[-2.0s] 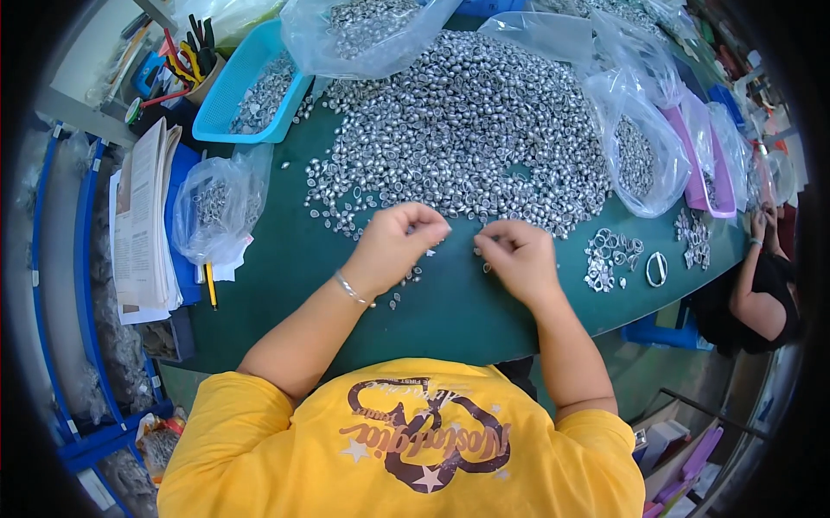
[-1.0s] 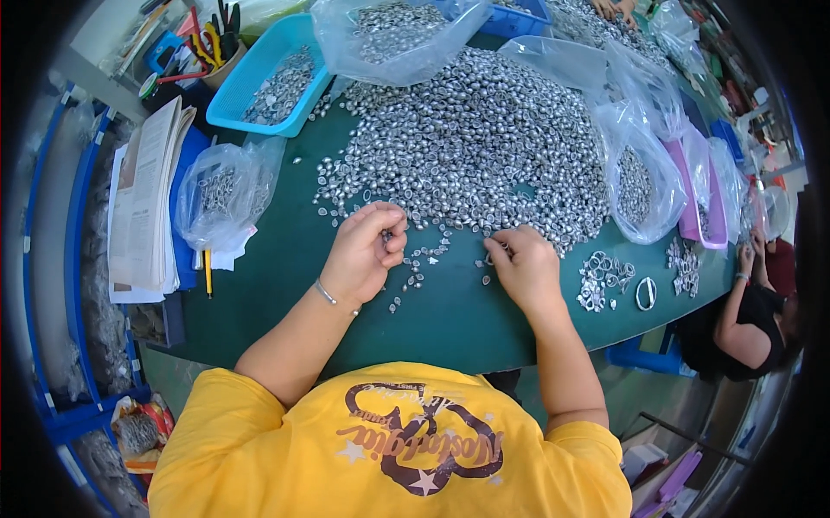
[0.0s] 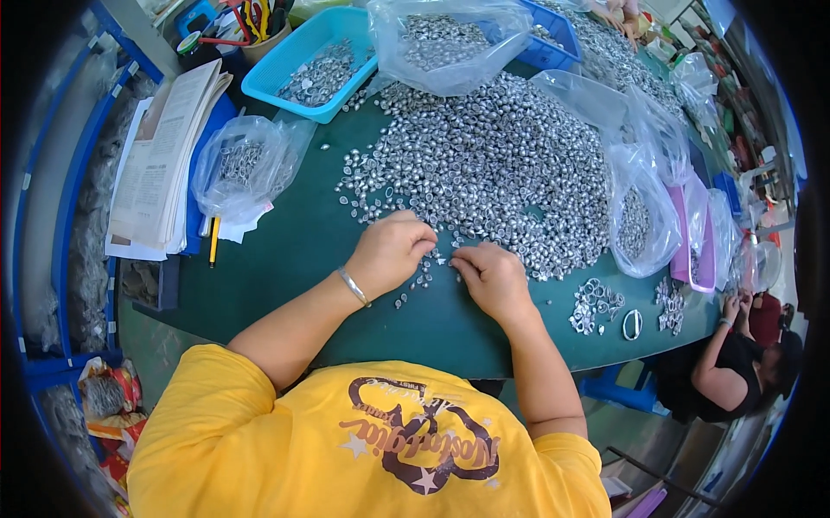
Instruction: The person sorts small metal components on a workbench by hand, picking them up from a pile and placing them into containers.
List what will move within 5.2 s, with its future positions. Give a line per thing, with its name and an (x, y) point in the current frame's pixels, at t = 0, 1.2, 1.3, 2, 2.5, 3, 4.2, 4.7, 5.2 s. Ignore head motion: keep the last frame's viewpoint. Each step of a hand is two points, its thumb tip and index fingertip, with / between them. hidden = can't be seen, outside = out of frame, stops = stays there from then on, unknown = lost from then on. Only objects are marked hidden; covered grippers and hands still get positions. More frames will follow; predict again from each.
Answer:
handful of small silver metal pieces: hidden hidden hidden (377, 255) hidden hidden hidden (342, 242) hidden
handful of small silver metal pieces: hidden hidden hidden hidden hidden hidden (459, 252) (477, 225) hidden
left hand: (430, 244)/(431, 240) (432, 260)/(431, 251) (434, 253)/(430, 247) (400, 237)/(398, 242) (420, 280)/(417, 272) (412, 275)/(410, 270) (358, 212)/(359, 216) (359, 224)/(358, 223) (390, 244)/(387, 236)
right hand: (461, 260)/(461, 257) (463, 274)/(467, 272) (471, 271)/(472, 274) (462, 264)/(458, 265) (462, 269)/(461, 265) (454, 274)/(449, 275) (448, 238)/(444, 242) (474, 198)/(469, 200) (431, 216)/(426, 222)

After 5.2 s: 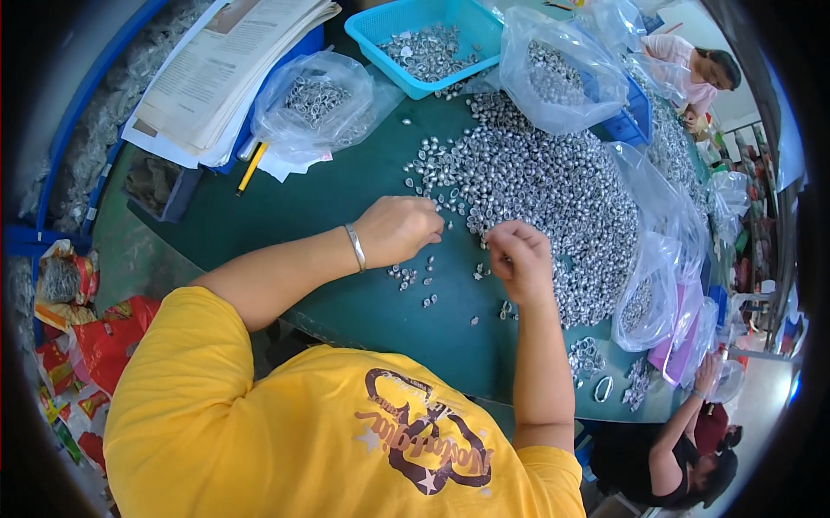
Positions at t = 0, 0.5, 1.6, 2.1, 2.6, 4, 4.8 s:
handful of small silver metal pieces: hidden hidden hidden hidden hidden (402, 196) (415, 219)
left hand: (435, 241)/(434, 233) (429, 227)/(430, 219) (419, 209)/(417, 208) (422, 223)/(424, 217) (418, 212)/(415, 206) (425, 211)/(423, 204) (437, 241)/(440, 230)
right hand: (491, 233)/(483, 236) (449, 229)/(452, 223) (439, 220)/(441, 214) (432, 228)/(435, 225) (452, 215)/(454, 209) (457, 267)/(464, 257) (482, 245)/(482, 241)

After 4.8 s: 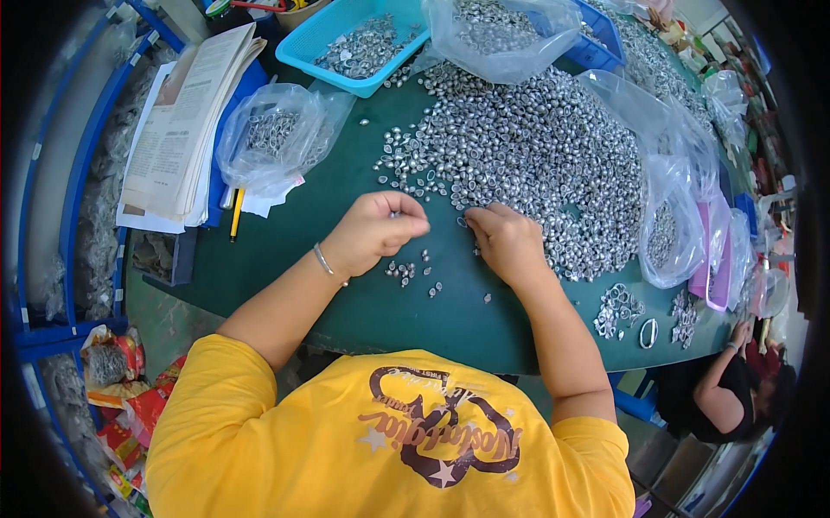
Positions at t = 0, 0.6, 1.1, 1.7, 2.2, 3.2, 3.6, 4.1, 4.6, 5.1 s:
handful of small silver metal pieces: (394, 215) hidden hidden (394, 246) hidden hidden (385, 216) (370, 235) (356, 254) (342, 273)
handful of small silver metal pieces: hidden hidden hidden (487, 276) (504, 284) (520, 260) (526, 251) (499, 257) (471, 263) (443, 269)
left hand: (422, 231)/(422, 219) (419, 253)/(420, 246) (407, 244)/(411, 240) (420, 259)/(423, 257) (410, 265)/(410, 259) (486, 230)/(485, 218) (407, 193)/(403, 195) (398, 265)/(399, 258) (390, 282)/(389, 271) (363, 256)/(360, 251)
right hand: (475, 220)/(475, 216) (436, 268)/(437, 261) (448, 269)/(443, 260) (464, 283)/(460, 279) (491, 260)/(489, 265) (523, 226)/(519, 230) (512, 224)/(510, 232) (426, 275)/(427, 270) (416, 271)/(415, 264) (422, 265)/(420, 262)

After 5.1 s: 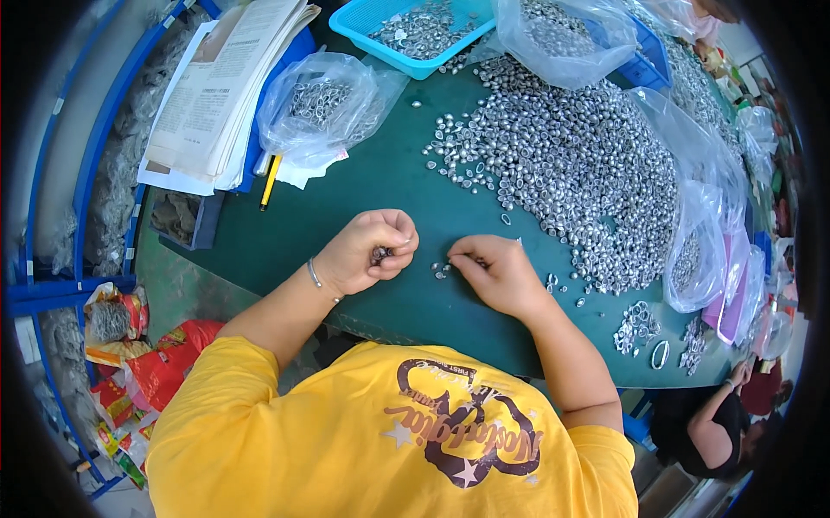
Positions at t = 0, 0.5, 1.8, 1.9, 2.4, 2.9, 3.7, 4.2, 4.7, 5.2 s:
handful of small silver metal pieces: (380, 255) (409, 254) hidden hidden hidden hidden hidden hidden hidden hidden
handful of small silver metal pieces: (481, 263) (501, 259) (701, 274) hidden hidden hidden hidden hidden hidden hidden
left hand: (404, 240)/(401, 234) (432, 265)/(435, 256) (475, 188)/(485, 170) (452, 244)/(459, 229) (463, 284)/(467, 279) (540, 284)/(546, 279) (571, 276)/(578, 273) (557, 264)/(556, 255) (536, 259)/(536, 256) (530, 276)/(538, 266)
right hand: (461, 256)/(458, 253) (481, 268)/(475, 263) (715, 262)/(707, 256) (701, 249)/(699, 243) (571, 297)/(574, 292) (571, 307)/(576, 305) (584, 289)/(590, 281) (587, 289)/(592, 287) (570, 277)/(572, 271) (570, 269)/(568, 266)

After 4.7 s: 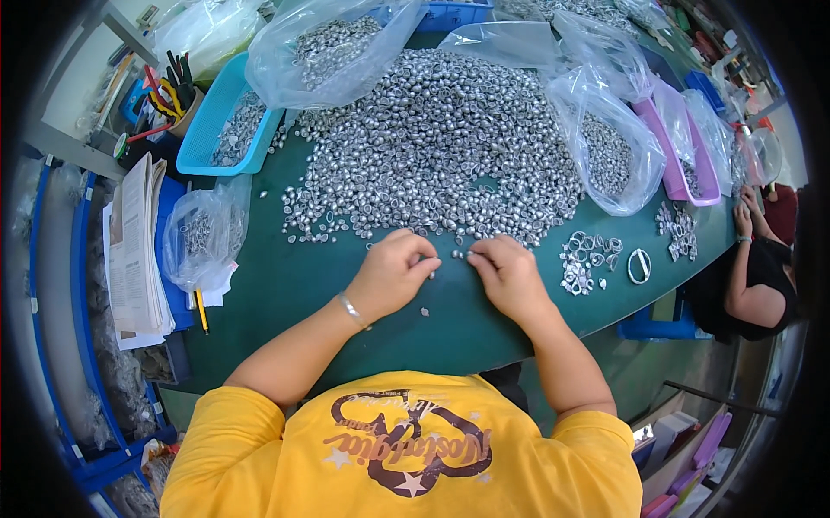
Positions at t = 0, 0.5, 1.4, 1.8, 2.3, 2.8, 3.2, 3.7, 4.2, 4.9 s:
batch of loose silver metal components: hidden hidden (340, 198) (364, 195) (419, 291) (389, 292) (393, 300) stops
left hand: (428, 262)/(425, 260) (431, 281)/(433, 268) (339, 233)/(334, 209) (375, 207)/(359, 162) (420, 310)/(425, 252) (419, 274)/(416, 216) (382, 258)/(379, 207) (439, 246)/(441, 240) (338, 235)/(346, 233) (396, 219)/(393, 213)
right hand: (476, 257)/(476, 250) (467, 252)/(465, 250) (621, 132)/(617, 122) (387, 206)/(376, 159) (439, 328)/(432, 261) (411, 285)/(420, 221) (469, 230)/(471, 222) (481, 242)/(473, 246) (492, 248)/(481, 238) (420, 213)/(421, 207)

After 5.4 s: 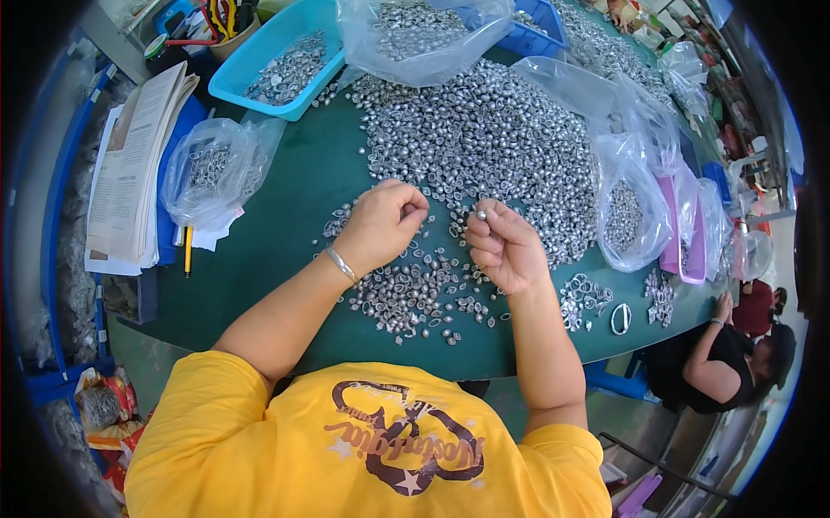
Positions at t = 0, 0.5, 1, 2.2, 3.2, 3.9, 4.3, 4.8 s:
left hand: (423, 213)/(420, 208) (425, 186)/(425, 183) (428, 182)/(431, 178) (435, 186)/(432, 183) (453, 200)/(447, 197) (463, 214)/(463, 209) (457, 224)/(457, 217) (419, 215)/(415, 211)
right hand: (493, 209)/(489, 210) (464, 201)/(461, 208) (498, 173)/(495, 183) (473, 189)/(473, 187) (518, 191)/(509, 190) (484, 222)/(483, 216) (518, 208)/(511, 210) (489, 213)/(484, 209)

